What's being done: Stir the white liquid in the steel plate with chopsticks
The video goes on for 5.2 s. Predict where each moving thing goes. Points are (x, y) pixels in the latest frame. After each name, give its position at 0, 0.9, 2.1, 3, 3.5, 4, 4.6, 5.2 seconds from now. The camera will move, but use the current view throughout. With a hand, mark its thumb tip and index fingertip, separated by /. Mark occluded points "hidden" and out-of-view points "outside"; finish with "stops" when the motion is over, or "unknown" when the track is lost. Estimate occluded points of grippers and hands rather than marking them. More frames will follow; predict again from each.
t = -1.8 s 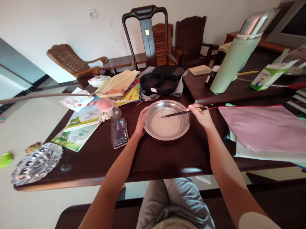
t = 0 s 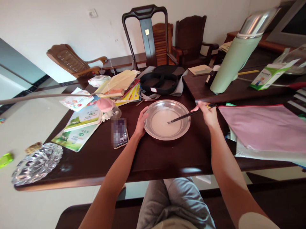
pair of black chopsticks: (192, 114) (189, 115) (191, 114) (190, 115) (185, 116) (183, 114) (192, 114) (182, 115)
right hand: (196, 101)/(193, 111) (193, 103)/(191, 113) (195, 102)/(193, 112) (193, 103)/(191, 113) (188, 107)/(187, 114) (187, 107)/(186, 113) (196, 101)/(193, 111) (187, 107)/(186, 113)

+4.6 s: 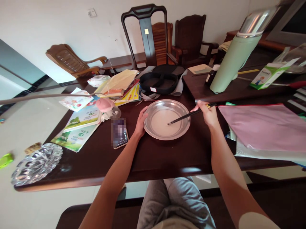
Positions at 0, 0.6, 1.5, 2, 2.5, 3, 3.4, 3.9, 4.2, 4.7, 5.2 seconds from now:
pair of black chopsticks: (192, 114) (182, 115) (185, 112) (190, 111) (192, 113) (189, 114) (189, 114) (182, 115) (191, 113) (185, 115) (182, 113)
right hand: (196, 101)/(193, 111) (187, 107)/(186, 113) (189, 105)/(188, 112) (194, 101)/(192, 110) (196, 100)/(193, 111) (192, 103)/(190, 112) (192, 103)/(190, 112) (187, 106)/(186, 114) (195, 100)/(193, 111) (189, 105)/(187, 113) (187, 107)/(186, 112)

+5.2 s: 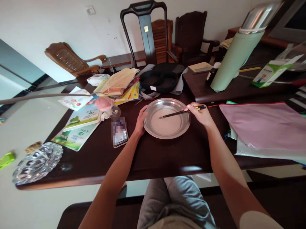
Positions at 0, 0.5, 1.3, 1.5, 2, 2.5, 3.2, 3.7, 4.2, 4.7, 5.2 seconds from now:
pair of black chopsticks: (183, 112) (189, 109) (185, 111) (190, 113) (182, 114) (183, 112) (187, 113) (182, 114) (184, 111) (190, 109) (192, 111)
right hand: (187, 105)/(186, 111) (192, 101)/(190, 109) (189, 104)/(187, 110) (192, 102)/(189, 111) (187, 106)/(185, 113) (187, 105)/(186, 111) (190, 103)/(189, 112) (187, 106)/(186, 113) (188, 105)/(187, 111) (194, 100)/(191, 109) (196, 99)/(193, 109)

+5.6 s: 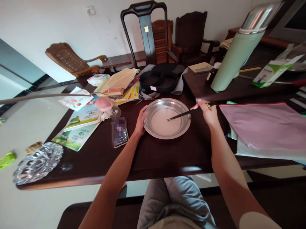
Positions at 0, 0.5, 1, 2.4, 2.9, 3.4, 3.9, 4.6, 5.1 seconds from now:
pair of black chopsticks: (192, 111) (190, 112) (184, 114) (183, 113) (182, 112) (184, 110) (188, 109) (181, 113) (184, 111)
right hand: (196, 99)/(192, 110) (193, 101)/(191, 111) (188, 105)/(187, 113) (188, 105)/(186, 112) (186, 106)/(185, 112) (188, 105)/(185, 110) (192, 101)/(189, 109) (186, 106)/(184, 112) (188, 105)/(186, 111)

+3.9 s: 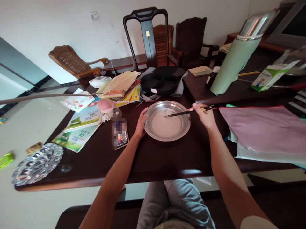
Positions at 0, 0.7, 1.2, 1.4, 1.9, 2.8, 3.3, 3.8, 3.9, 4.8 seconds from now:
pair of black chopsticks: (188, 112) (182, 116) (184, 113) (190, 115) (186, 116) (182, 116) (184, 114) (187, 113) (191, 114) (192, 115)
right hand: (192, 104)/(189, 112) (186, 109)/(184, 115) (188, 107)/(186, 113) (194, 103)/(191, 113) (189, 106)/(188, 115) (186, 109)/(185, 115) (187, 108)/(186, 113) (191, 105)/(189, 112) (196, 102)/(192, 112) (196, 102)/(193, 112)

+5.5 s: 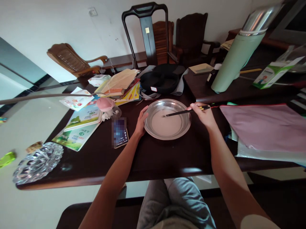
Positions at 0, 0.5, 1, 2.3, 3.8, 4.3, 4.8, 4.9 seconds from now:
pair of black chopsticks: (186, 111) (191, 111) (193, 113) (192, 111) (188, 115) (184, 115) (182, 115) (188, 111)
right hand: (190, 104)/(189, 111) (196, 100)/(193, 110) (199, 100)/(195, 110) (198, 100)/(194, 109) (192, 104)/(190, 113) (188, 106)/(187, 114) (187, 107)/(186, 114) (191, 103)/(189, 110)

